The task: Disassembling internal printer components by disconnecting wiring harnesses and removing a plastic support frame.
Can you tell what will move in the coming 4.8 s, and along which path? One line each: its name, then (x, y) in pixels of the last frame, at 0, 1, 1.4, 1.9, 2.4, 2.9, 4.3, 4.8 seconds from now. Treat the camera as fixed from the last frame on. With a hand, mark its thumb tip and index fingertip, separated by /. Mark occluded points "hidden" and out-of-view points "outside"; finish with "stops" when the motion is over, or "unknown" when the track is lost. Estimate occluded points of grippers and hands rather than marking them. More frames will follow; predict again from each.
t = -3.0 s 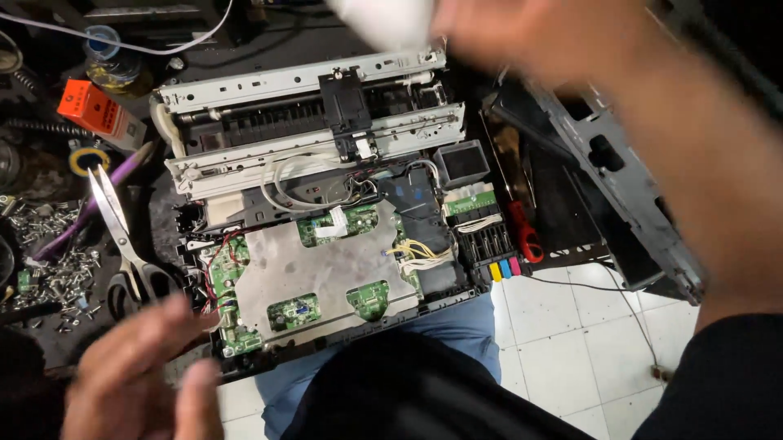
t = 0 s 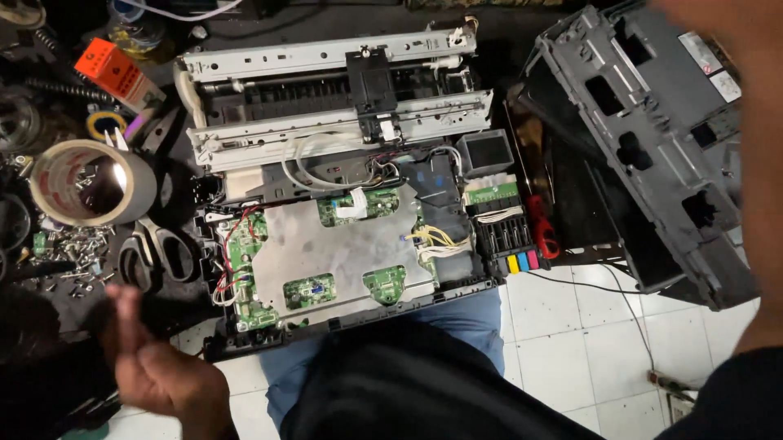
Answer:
yellow and white wire harness: (438, 243) (438, 243) (438, 243) (463, 244) (465, 276) (452, 260) (427, 254) (427, 254)
red and white wire harness: (225, 288) (225, 288) (225, 288) (225, 288) (225, 288) hidden (249, 260) (250, 259)
left hand: (141, 343)/(135, 309) (206, 374)/(174, 341) (161, 361)/(95, 354) (179, 351)/(146, 357) (191, 321)/(185, 304) (245, 267)/(219, 257) (258, 266)/(238, 259) (261, 264)/(237, 253)

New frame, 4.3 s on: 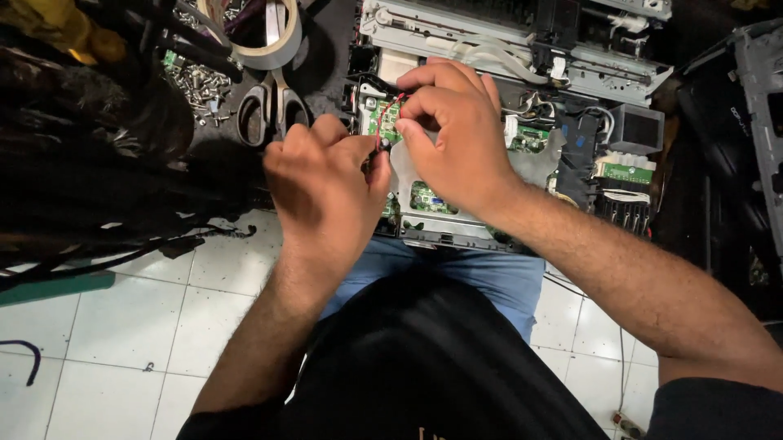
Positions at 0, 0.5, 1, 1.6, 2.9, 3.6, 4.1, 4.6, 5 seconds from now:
red and white wire harness: (378, 147) (378, 146) hidden hidden (357, 169) (365, 166) (354, 165) hidden hidden
left hand: (386, 155)/(366, 141) (388, 154)/(366, 136) (387, 146)/(361, 144) (369, 137)/(361, 152) (371, 169)/(348, 160) (364, 170)/(358, 172) (392, 161)/(344, 159) (334, 108)/(358, 86) (391, 146)/(404, 129)
right hand: (403, 124)/(408, 134) (402, 111)/(409, 121) (404, 126)/(411, 88) (407, 147)/(388, 150) (403, 157)/(375, 149) (403, 157)/(379, 162) (426, 159)/(397, 133) (707, 236)/(720, 211) (682, 251)/(684, 234)

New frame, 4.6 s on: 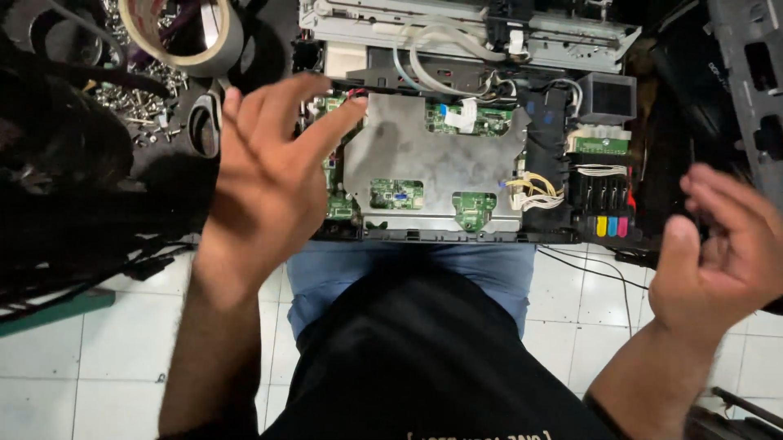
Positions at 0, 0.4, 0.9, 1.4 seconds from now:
red-handled screwdriver: (631, 196) (631, 196) (643, 185) (628, 187)
left hand: (261, 111)/(287, 84) (340, 142)/(352, 123) (344, 112)/(335, 104) (328, 100)/(335, 75)
right hand: (682, 207)/(694, 180) (661, 224)/(661, 206) (663, 219)/(666, 193) (618, 228)/(638, 188)

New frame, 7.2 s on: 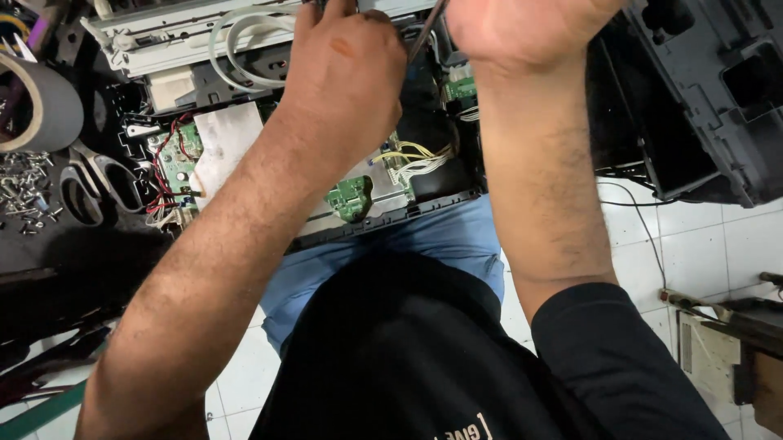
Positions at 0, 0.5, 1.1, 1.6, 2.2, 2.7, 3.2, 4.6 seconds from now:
red-handled screwdriver: hidden hidden (620, 132) (594, 170) (561, 223) (553, 212) (549, 208) (546, 204)
left hand: (385, 90)/(385, 75) (395, 100)/(391, 85) (405, 225)/(379, 162) (387, 214)/(380, 219) (250, 289)/(216, 269) (239, 279)/(208, 269) (232, 284)/(185, 266) (164, 298)/(182, 310)

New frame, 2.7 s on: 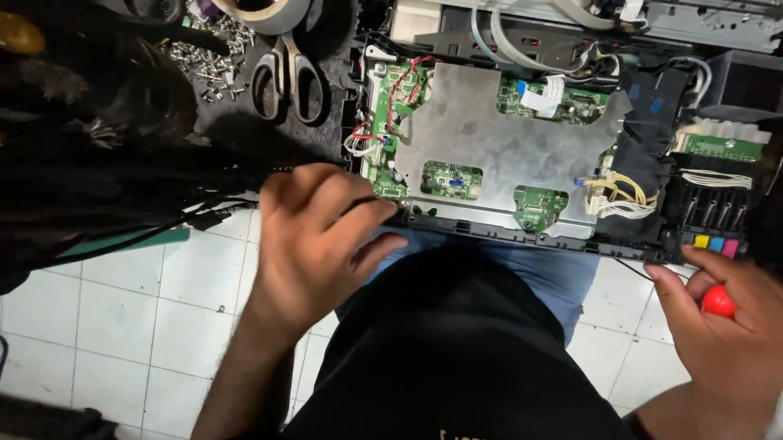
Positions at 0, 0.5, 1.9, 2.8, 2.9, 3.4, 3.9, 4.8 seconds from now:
red-handled screwdriver: (718, 302) (716, 296) (713, 290) (711, 292) (710, 289) (704, 289) stops
small dark plastic cover plate: hidden hidden hidden (272, 232) (260, 206) (280, 130) (257, 101) (228, 65)
left hand: (411, 232)/(389, 210) (384, 229)/(360, 194) (335, 217)/(340, 234) (246, 261)/(240, 272) (256, 238)/(256, 250) (299, 155)/(306, 153) (272, 140)/(275, 142) (264, 98)/(276, 89)
right hand: (653, 264)/(685, 250) (651, 263)/(686, 247) (648, 260)/(688, 248) (648, 255)/(688, 246) (645, 255)/(687, 245) (637, 255)/(682, 243) stops

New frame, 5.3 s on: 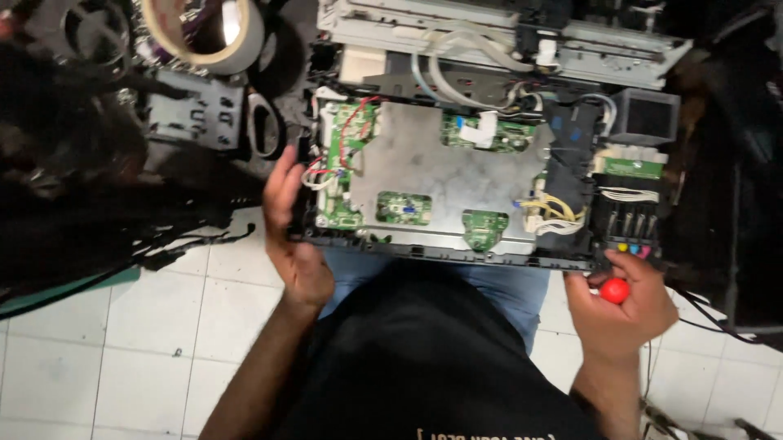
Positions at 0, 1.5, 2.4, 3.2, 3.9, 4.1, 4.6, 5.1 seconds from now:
red-handled screwdriver: (614, 291) (637, 305) (629, 289) (622, 301) (600, 310) (615, 333) (636, 341) (642, 349)
long black plastic support strip: (465, 257) (465, 257) (482, 255) (478, 259) (465, 265) (461, 285) (471, 300) (473, 306)
open printer chassis: (483, 130) (500, 138) (491, 134) stops
left hand: (297, 251)/(296, 170) (394, 264)/(360, 219) (388, 248)/(367, 242) (393, 236)/(379, 267) (354, 255)/(362, 278) (363, 275)/(361, 294) (344, 279)/(354, 302) (336, 263)/(357, 291)
right hand: (586, 265)/(612, 253) (582, 276)/(615, 260) (578, 271)/(601, 256) (582, 269)/(594, 263) (568, 282)/(576, 284) (571, 298)/(585, 299) (567, 355)/(602, 297) (576, 329)/(601, 312)

